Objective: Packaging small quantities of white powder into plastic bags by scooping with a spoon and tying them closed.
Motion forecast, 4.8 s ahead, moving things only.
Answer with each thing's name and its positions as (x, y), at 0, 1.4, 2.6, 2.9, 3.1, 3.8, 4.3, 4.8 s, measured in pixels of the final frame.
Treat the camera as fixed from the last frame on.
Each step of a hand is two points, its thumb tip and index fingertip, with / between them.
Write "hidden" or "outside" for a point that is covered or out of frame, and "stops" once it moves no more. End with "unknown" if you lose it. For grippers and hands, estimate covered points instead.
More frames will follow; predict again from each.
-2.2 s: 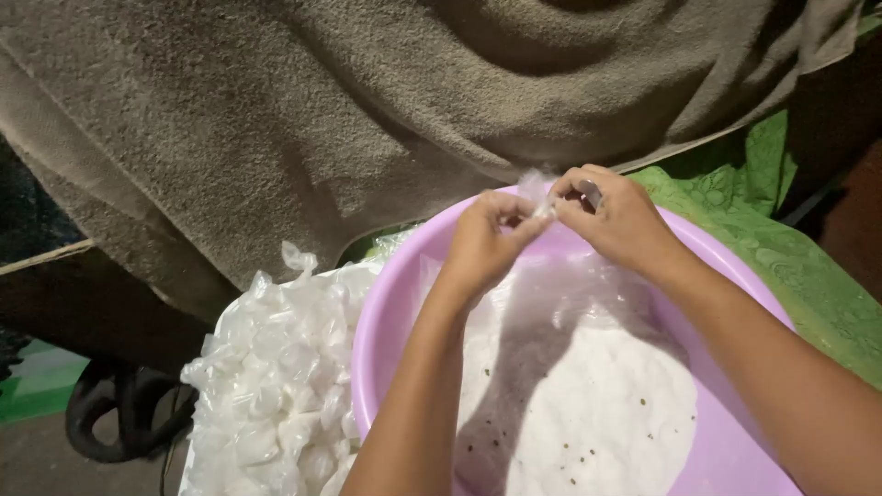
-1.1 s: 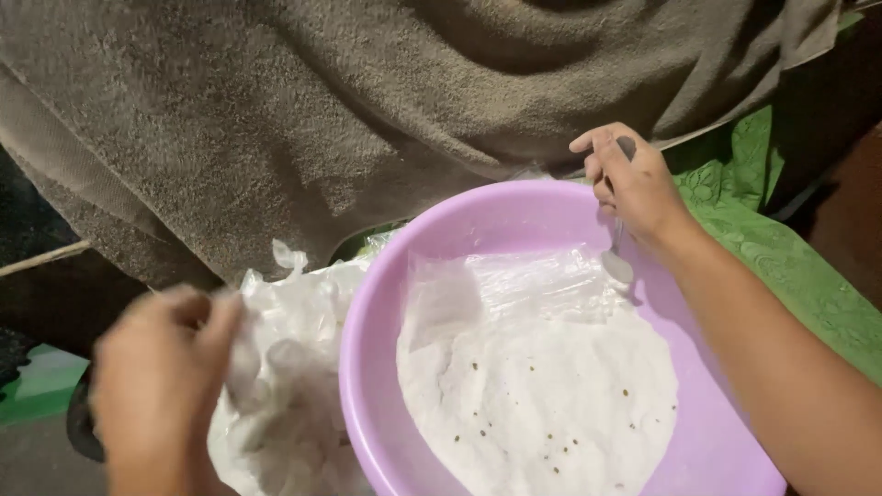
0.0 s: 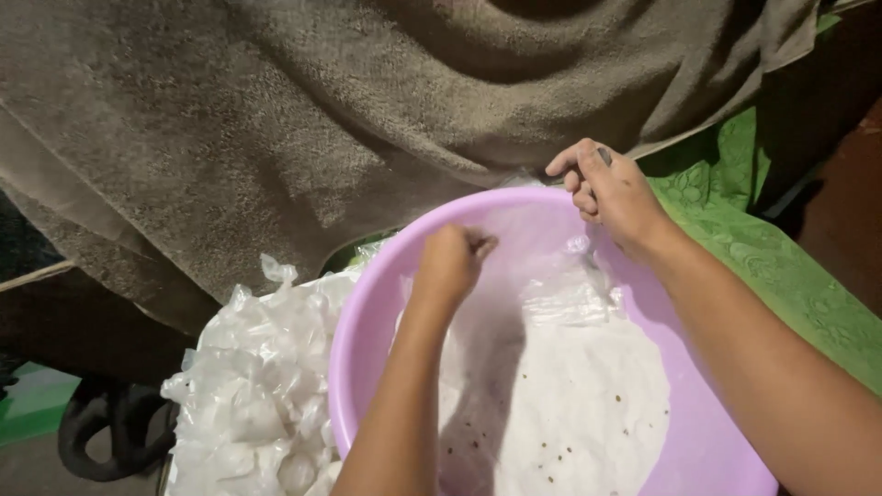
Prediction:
metal spoon: (595, 231) (548, 314) (595, 186) (547, 194) (593, 164) (579, 231) (594, 268) (592, 257)
small clear plastic bag: (517, 262) (435, 240) (472, 276) (472, 291) (483, 279) (505, 227) (482, 243) (513, 242)
left hand: (496, 249)/(491, 248) (442, 187)/(454, 204) (470, 226)/(445, 259) (476, 217)/(455, 257) (479, 225)/(494, 241) (544, 277)/(538, 234) (462, 203)/(455, 202) (496, 247)/(508, 232)
right hand: (583, 140)/(554, 167) (528, 260)/(533, 276) (647, 136)/(633, 146) (593, 140)/(571, 166) (684, 101)/(641, 127) (517, 207)/(521, 192) (519, 262)/(533, 268) (558, 235)/(526, 209)

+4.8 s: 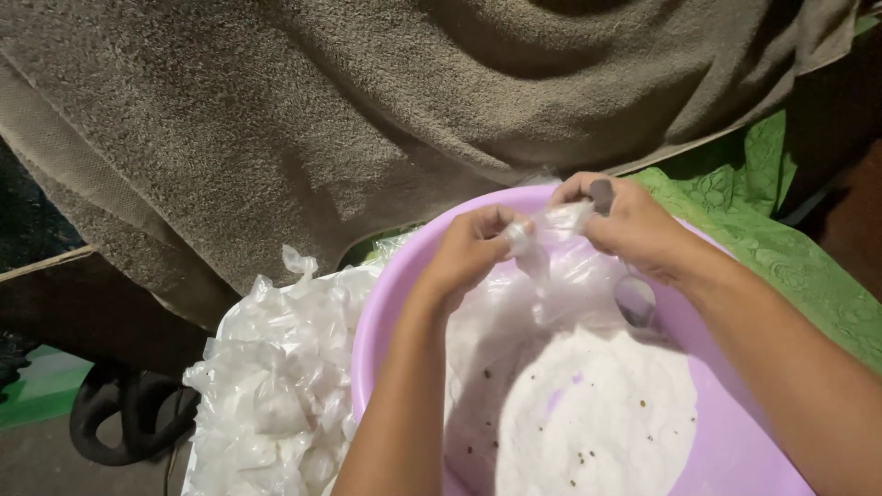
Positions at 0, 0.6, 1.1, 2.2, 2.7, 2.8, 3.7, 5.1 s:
metal spoon: (619, 255) (576, 226) (596, 208) (631, 239) (634, 245) (624, 246) (545, 304) (610, 180)
small clear plastic bag: (537, 237) (539, 212) (531, 235) hidden hidden hidden hidden hidden
small clear plastic bag: hidden hidden hidden (550, 273) (520, 257) (504, 244) (437, 218) (484, 272)
left hand: (520, 242)/(532, 227) (531, 224)/(529, 216) (522, 205)/(524, 239) (508, 267)/(503, 253) (534, 220)/(522, 216) (486, 187)/(490, 190) (410, 160)/(413, 157) (487, 261)/(491, 238)
right hand: (585, 232)/(552, 204) (541, 225)/(555, 224) (552, 226)/(553, 204) (601, 168)/(581, 175) (608, 182)/(607, 207) (604, 191)/(614, 216) (533, 256)/(548, 273) (681, 114)/(649, 146)

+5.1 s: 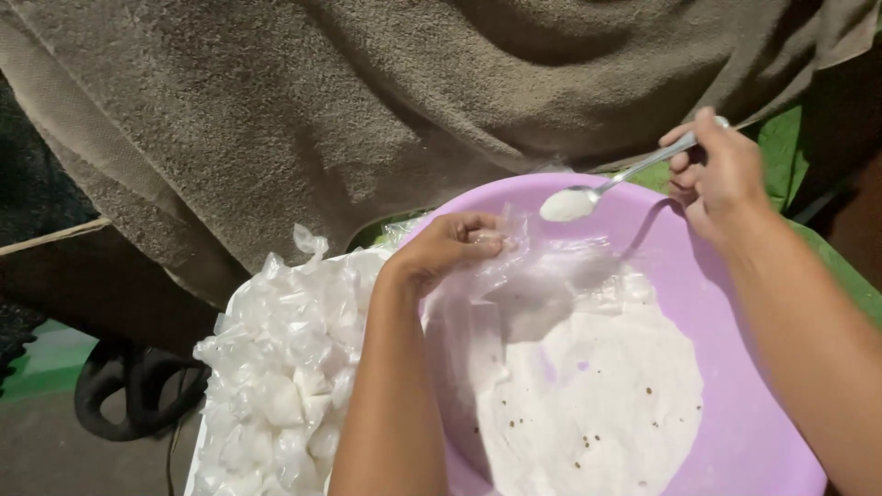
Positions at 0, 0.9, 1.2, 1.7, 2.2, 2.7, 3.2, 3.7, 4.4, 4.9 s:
metal spoon: (627, 174) (606, 182) (615, 177) (600, 180) (626, 215) (628, 220) (672, 198) (616, 285) (610, 199) (603, 203)
small clear plastic bag: (496, 262) (501, 274) (498, 274) (506, 276) (508, 249) (536, 245) (579, 167) (528, 213) (536, 202) (555, 202)
left hand: (500, 251)/(504, 228) (513, 234)/(502, 253) (509, 236)/(501, 251) (516, 225)/(504, 242) (507, 191)/(518, 186) (580, 248)/(580, 196) (534, 230)/(529, 236) (512, 180)/(508, 170) (531, 201)/(517, 191) (563, 216)/(557, 209)
right hand: (704, 108)/(670, 140) (661, 115)/(634, 147) (680, 110)/(651, 141) (653, 125)/(623, 155) (654, 120)/(623, 161) (571, 186)/(579, 171) (668, 141)/(690, 105) (539, 264)/(554, 283) (563, 212)/(570, 191) (566, 196)/(574, 197)

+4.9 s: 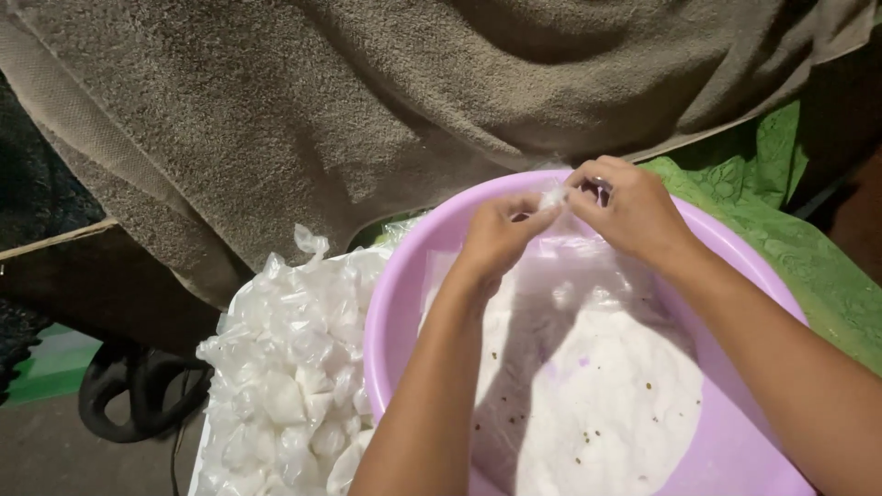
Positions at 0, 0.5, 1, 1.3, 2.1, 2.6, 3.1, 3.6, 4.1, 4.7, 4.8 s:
metal spoon: (602, 197) (595, 202) (596, 202) (603, 200) (622, 224) (622, 222) (629, 221) (586, 228) (539, 294) (653, 165) (649, 165)
small clear plastic bag: (554, 197) (549, 208) (549, 221) (557, 225) (542, 220) hidden hidden hidden hidden hidden hidden
small clear plastic bag: hidden hidden hidden hidden hidden (529, 278) (529, 278) (505, 251) (514, 252) (528, 260) (528, 260)
left hand: (563, 211)/(556, 204) (550, 189)/(552, 206) (534, 188)/(514, 187) (579, 236)/(566, 214) (552, 239)/(547, 247) (349, 284)/(306, 227) (540, 283)/(539, 268) (504, 213)/(496, 209) (507, 208)/(503, 202) (510, 220)/(515, 255) (512, 220)/(515, 255)
right hand: (565, 191)/(573, 192) (558, 203)/(558, 197) (552, 201)/(549, 197) (561, 199)/(561, 194) (563, 188)/(560, 182) (587, 156)/(565, 176) (610, 142)/(585, 157) (606, 187)/(597, 202) (526, 253)/(541, 283) (722, 93)/(682, 134) (721, 91)/(681, 132)

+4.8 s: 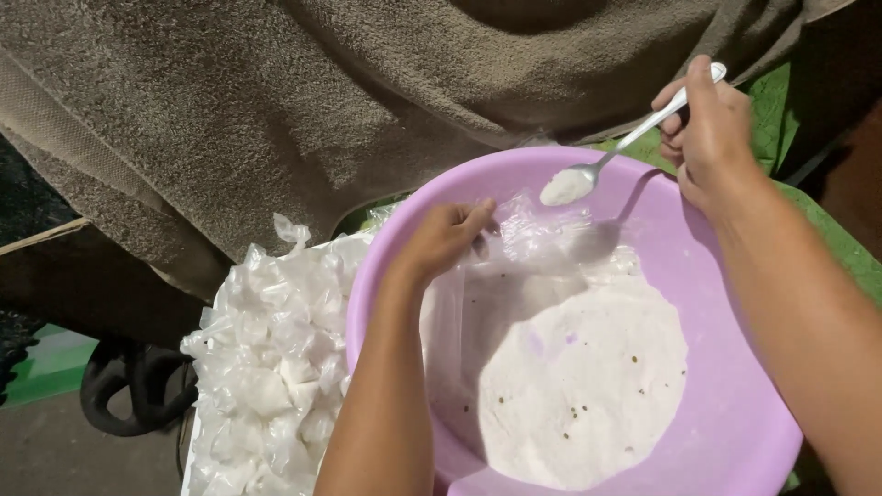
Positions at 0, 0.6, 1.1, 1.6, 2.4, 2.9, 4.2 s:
metal spoon: (630, 138) (652, 95) (573, 165) (659, 171) (605, 204) (569, 185) (654, 170)
small clear plastic bag: (507, 241) (494, 265) (512, 221) (539, 163) (509, 213) (521, 190) hidden
left hand: (491, 201)/(498, 237) (499, 194)/(521, 210) (534, 170)/(537, 160) (489, 214)/(478, 193) (523, 208)/(526, 194) (524, 195)/(516, 184) (548, 227)/(534, 209)
right hand: (701, 57)/(661, 102) (783, 25)/(707, 65) (534, 175)/(538, 154) (615, 120)/(607, 108) (532, 186)/(532, 180) (538, 186)/(544, 182) (611, 95)/(604, 111)

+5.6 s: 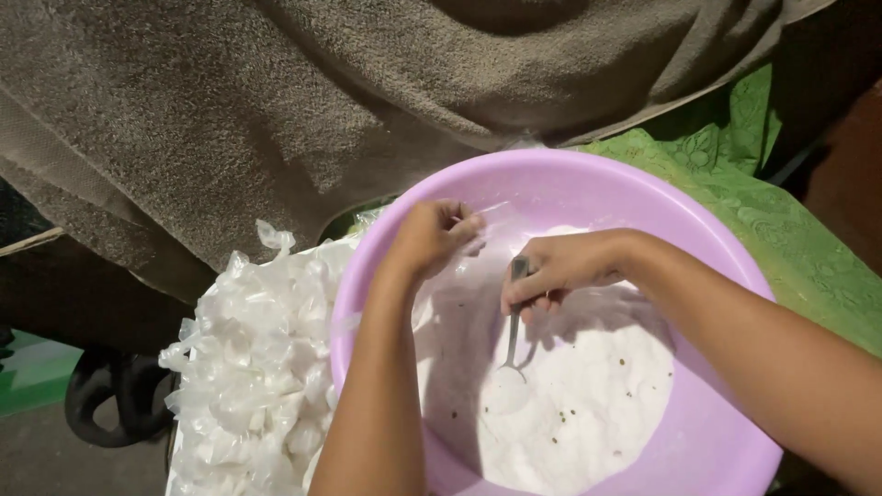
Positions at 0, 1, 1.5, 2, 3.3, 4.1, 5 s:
metal spoon: (514, 331) (563, 162) (642, 111) (568, 160) (585, 206) (560, 176) (624, 168)
small clear plastic bag: (462, 255) (482, 254) (484, 256) (500, 209) (509, 238) (513, 176) hidden
left hand: (482, 228)/(482, 233) (481, 203)/(482, 231) (480, 176)/(482, 197) (534, 210)/(541, 177) (512, 213)/(515, 205) (523, 199)/(513, 193) (277, 326)/(261, 355)
right hand: (500, 302)/(511, 314) (598, 99)/(576, 134) (723, 33)/(670, 81) (525, 160)/(539, 169) (539, 189)/(525, 191) (523, 186)/(530, 179) (592, 100)/(581, 118)

